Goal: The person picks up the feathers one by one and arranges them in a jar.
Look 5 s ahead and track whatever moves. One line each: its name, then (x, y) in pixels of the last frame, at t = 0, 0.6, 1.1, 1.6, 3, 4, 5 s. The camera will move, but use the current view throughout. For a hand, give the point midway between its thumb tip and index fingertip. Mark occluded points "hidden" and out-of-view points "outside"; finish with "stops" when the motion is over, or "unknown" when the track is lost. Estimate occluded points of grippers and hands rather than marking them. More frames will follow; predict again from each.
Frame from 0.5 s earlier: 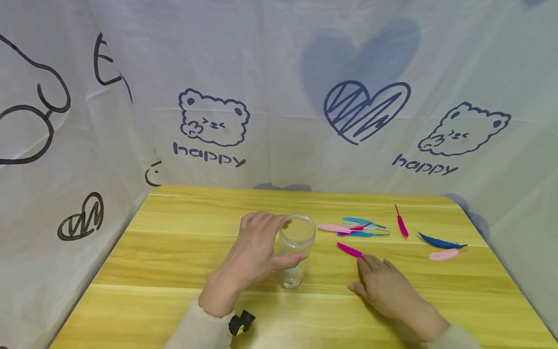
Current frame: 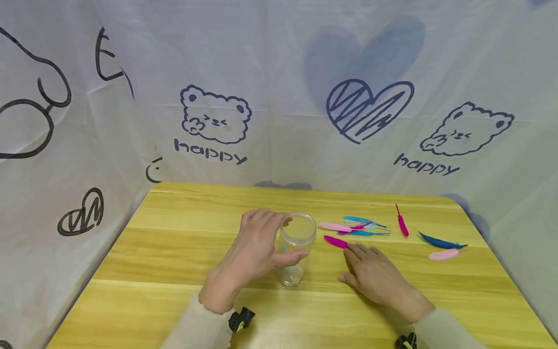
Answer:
magenta feather: (337, 242) (338, 242) (339, 239) (336, 243) (344, 242) (341, 229) (334, 196)
right hand: (338, 257) (345, 239) (345, 240) (345, 241) (350, 240) (346, 230) (333, 203)

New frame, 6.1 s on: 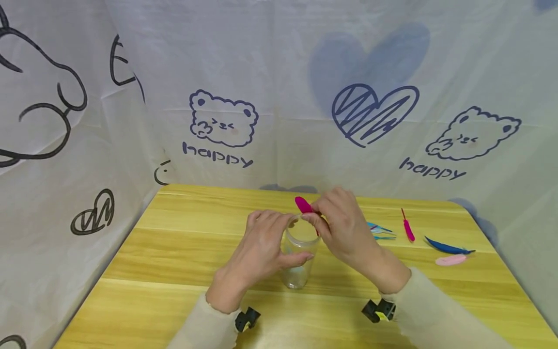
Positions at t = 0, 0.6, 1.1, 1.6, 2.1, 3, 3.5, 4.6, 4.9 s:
magenta feather: (305, 207) (306, 211) (307, 210) (292, 252) stops
right hand: (304, 214) (304, 217) (304, 215) (303, 214) (303, 215) (342, 203) (364, 214) (356, 233) (355, 237)

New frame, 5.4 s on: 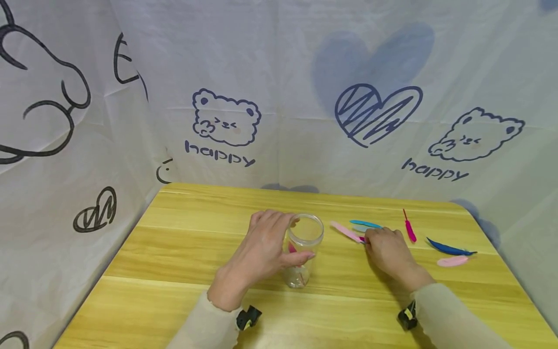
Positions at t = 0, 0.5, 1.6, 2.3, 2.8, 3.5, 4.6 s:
pale pink feather: (347, 233) (348, 235) (358, 255) (357, 255) (355, 256) (360, 254) (360, 249)
right hand: (361, 241) (365, 241) (382, 254) (366, 253) (365, 255) (367, 256) (365, 247)

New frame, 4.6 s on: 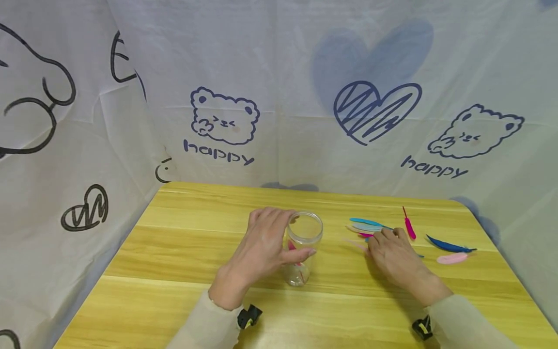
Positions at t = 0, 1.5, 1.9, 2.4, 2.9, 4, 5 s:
pale pink feather: (360, 247) (330, 190) (312, 181) (298, 202) (300, 205) (301, 205) (300, 262)
right hand: (365, 245) (335, 205) (315, 200) (304, 212) stops

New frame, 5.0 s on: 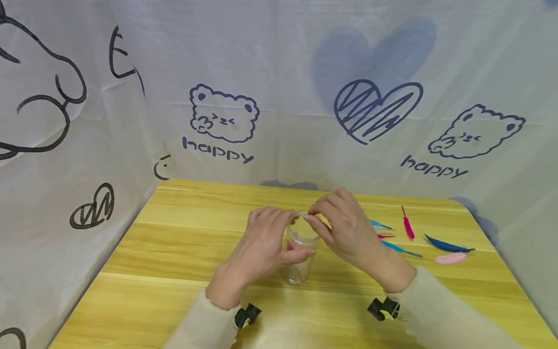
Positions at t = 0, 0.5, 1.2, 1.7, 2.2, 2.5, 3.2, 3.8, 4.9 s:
turquoise feather: (391, 245) (391, 245) (380, 242) (374, 241) (379, 244) (378, 244) (364, 248) (350, 252) (348, 251)
right hand: (304, 214) (305, 213) (343, 220) (363, 248) (372, 255) (371, 255) unknown

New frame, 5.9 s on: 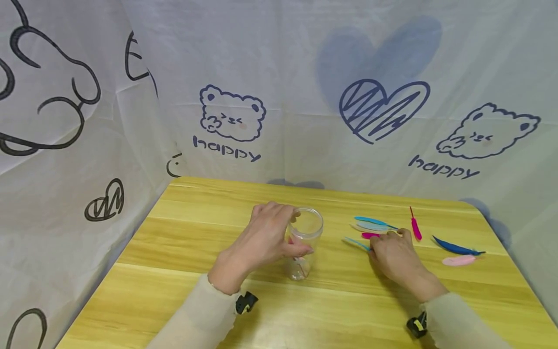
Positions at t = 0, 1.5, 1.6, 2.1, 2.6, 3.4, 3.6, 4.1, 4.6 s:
turquoise feather: (358, 244) (355, 217) (351, 213) (323, 186) (302, 180) (300, 200) (300, 199) (302, 198) (295, 257)
right hand: (367, 248) (361, 221) (358, 217) (329, 199) (306, 197) (304, 208) stops

